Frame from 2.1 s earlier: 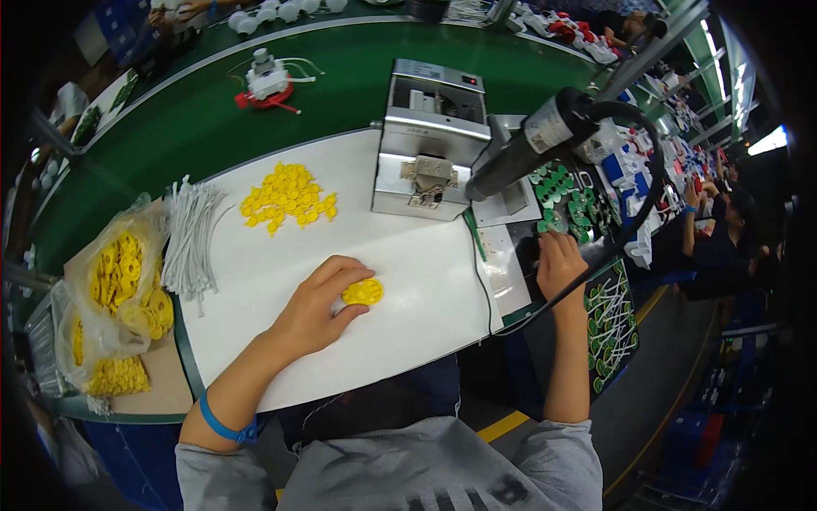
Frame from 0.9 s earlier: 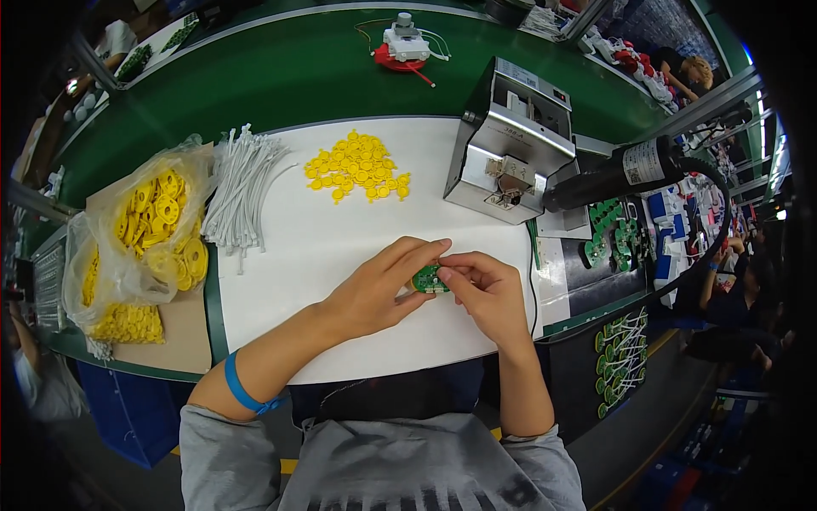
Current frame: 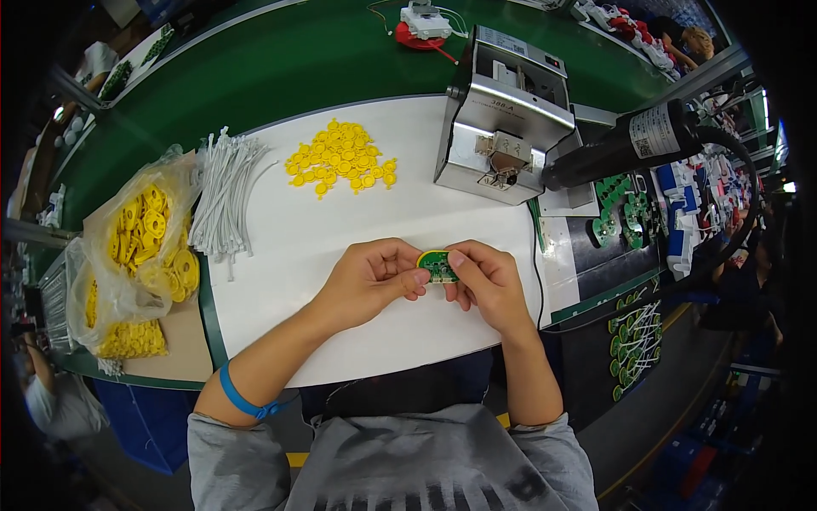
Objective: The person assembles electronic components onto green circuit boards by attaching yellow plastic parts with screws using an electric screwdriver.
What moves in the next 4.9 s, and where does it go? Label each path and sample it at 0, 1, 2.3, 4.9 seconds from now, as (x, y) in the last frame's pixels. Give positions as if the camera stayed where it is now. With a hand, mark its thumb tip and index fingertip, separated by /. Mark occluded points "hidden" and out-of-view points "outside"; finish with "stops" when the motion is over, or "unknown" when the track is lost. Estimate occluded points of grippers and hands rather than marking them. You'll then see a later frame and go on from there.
green oval circuit board: (438, 267) (438, 263) (439, 220) (434, 223)
black electric screwdriver: (628, 144) (628, 144) (569, 96) (548, 173)
left hand: (421, 277)/(427, 267) (432, 282)/(436, 257) (434, 235)/(436, 217) (429, 240)/(431, 221)
right hand: (452, 257)/(439, 261) (464, 248)/(459, 244) (515, 73)/(539, 59) (483, 153)/(510, 131)

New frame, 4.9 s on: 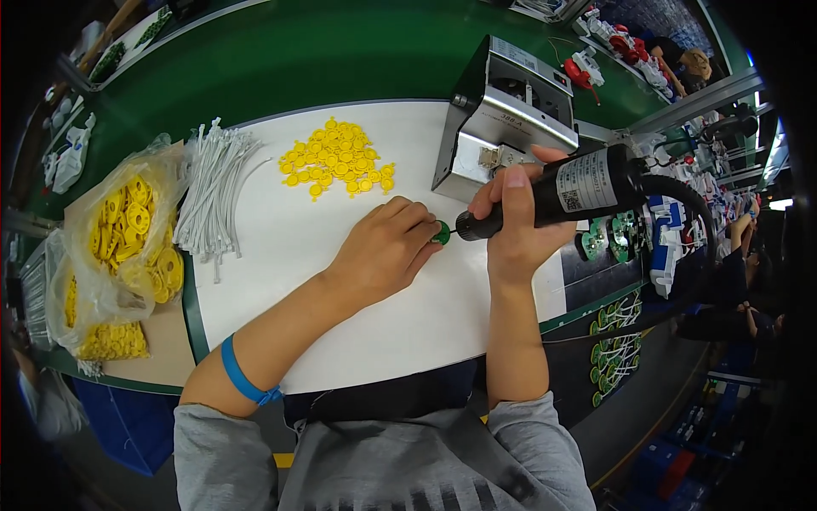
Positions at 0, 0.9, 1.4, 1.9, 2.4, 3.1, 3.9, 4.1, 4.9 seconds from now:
green oval circuit board: (439, 233) (450, 237) (451, 236) (440, 235) (434, 235) (424, 238) (422, 238) (418, 235) (246, 218)
black electric screwdriver: (562, 192) (632, 157) (603, 103) (635, 160) (597, 100) (534, 175) (521, 173) (495, 168) (632, 184)
left hand: (433, 249)/(436, 231) (441, 253)/(448, 234) (442, 252)/(447, 233) (439, 251)/(452, 197) (434, 251)/(447, 196) (428, 254)/(434, 193) (426, 251)/(426, 197) (422, 246)/(418, 201) (267, 237)/(250, 193)
right hand: (506, 169)/(532, 148) (584, 115)/(598, 107) (573, 73)/(587, 71) (593, 110)/(612, 110) (552, 69)/(578, 61) (458, 157)/(481, 131) (436, 163)/(459, 142) (403, 176)/(420, 176) (297, 283)/(312, 269)

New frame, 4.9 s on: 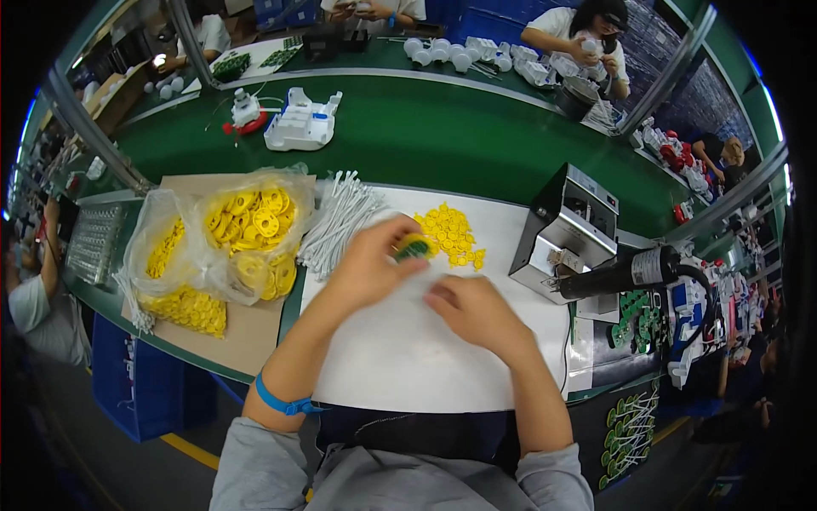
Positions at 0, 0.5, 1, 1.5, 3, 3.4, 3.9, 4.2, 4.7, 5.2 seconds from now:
yellow oval plastic housing: (414, 243) (345, 190) (430, 240) (475, 279) (562, 389) (621, 447) hidden hidden hidden hidden
green oval circuit board: (411, 252) (347, 197) (431, 247) (477, 285) (558, 391) (621, 446) hidden hidden hidden hidden
white connector cable: hidden (375, 218) (463, 271) (497, 298) (589, 408) (631, 450) hidden hidden hidden hidden
left hand: (422, 267)/(418, 238) (362, 203)/(346, 182) (440, 257)/(437, 234) (482, 303)/(486, 266) (550, 394)/(562, 379) (509, 372)/(520, 341) (265, 201)/(263, 191) (271, 231)/(261, 220) (274, 228)/(271, 216) (262, 209)/(264, 189)
right hand: (429, 301)/(437, 296) (376, 223)/(390, 226) (465, 284)/(464, 277) (496, 302)/(502, 298) (547, 419)/(571, 387) (622, 453)/(624, 452) (614, 455)/(610, 462) (511, 444)/(507, 443) (439, 254)/(454, 254) (476, 329)/(479, 321)

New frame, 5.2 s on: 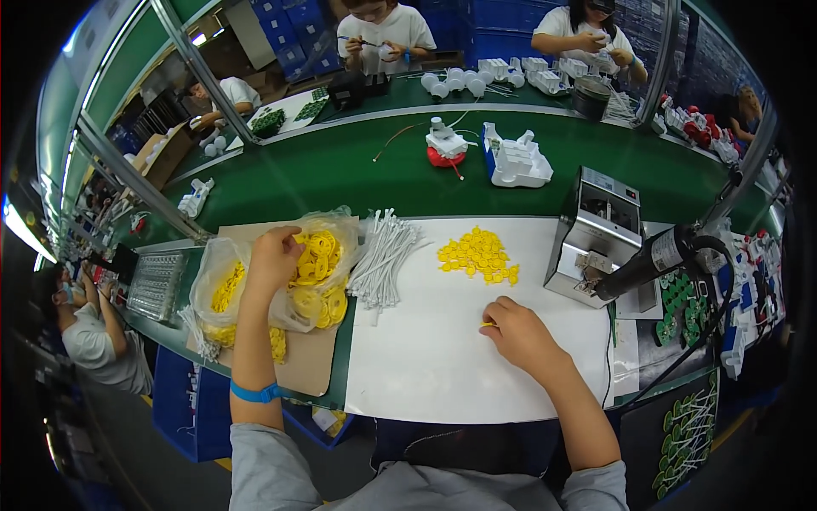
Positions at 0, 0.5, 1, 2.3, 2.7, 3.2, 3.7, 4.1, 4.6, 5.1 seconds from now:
yellow oval plastic housing: (299, 239) (492, 325) (503, 331) (518, 326) (520, 322) (516, 328) (502, 337) (501, 333) (495, 329) (494, 322)
small yellow plastic button: (488, 324) (527, 309) (535, 316) (519, 327) (520, 322) (517, 328) (503, 337) (502, 333) (496, 329) hidden
green oval circuit board: hidden hidden hidden (653, 309) (662, 297) (661, 304) (651, 312) (637, 417) (510, 333) (503, 321)
left hand: (300, 249)/(299, 234) (483, 320)/(488, 305) (498, 345)/(517, 305) (510, 339)/(524, 302) (512, 336)/(525, 297) (508, 341)/(523, 301) (497, 349)/(512, 308) (496, 345)/(508, 307) (493, 343)/(506, 303) (498, 338)/(508, 294)
right hand: (488, 332)/(491, 325) (529, 310)/(526, 306) (537, 318)/(536, 314) (653, 322)/(660, 311) (656, 311)/(658, 305) (655, 318)/(656, 312) (650, 322)/(650, 320) (657, 418)/(642, 412) (518, 339)/(520, 327) (513, 317)/(516, 318)

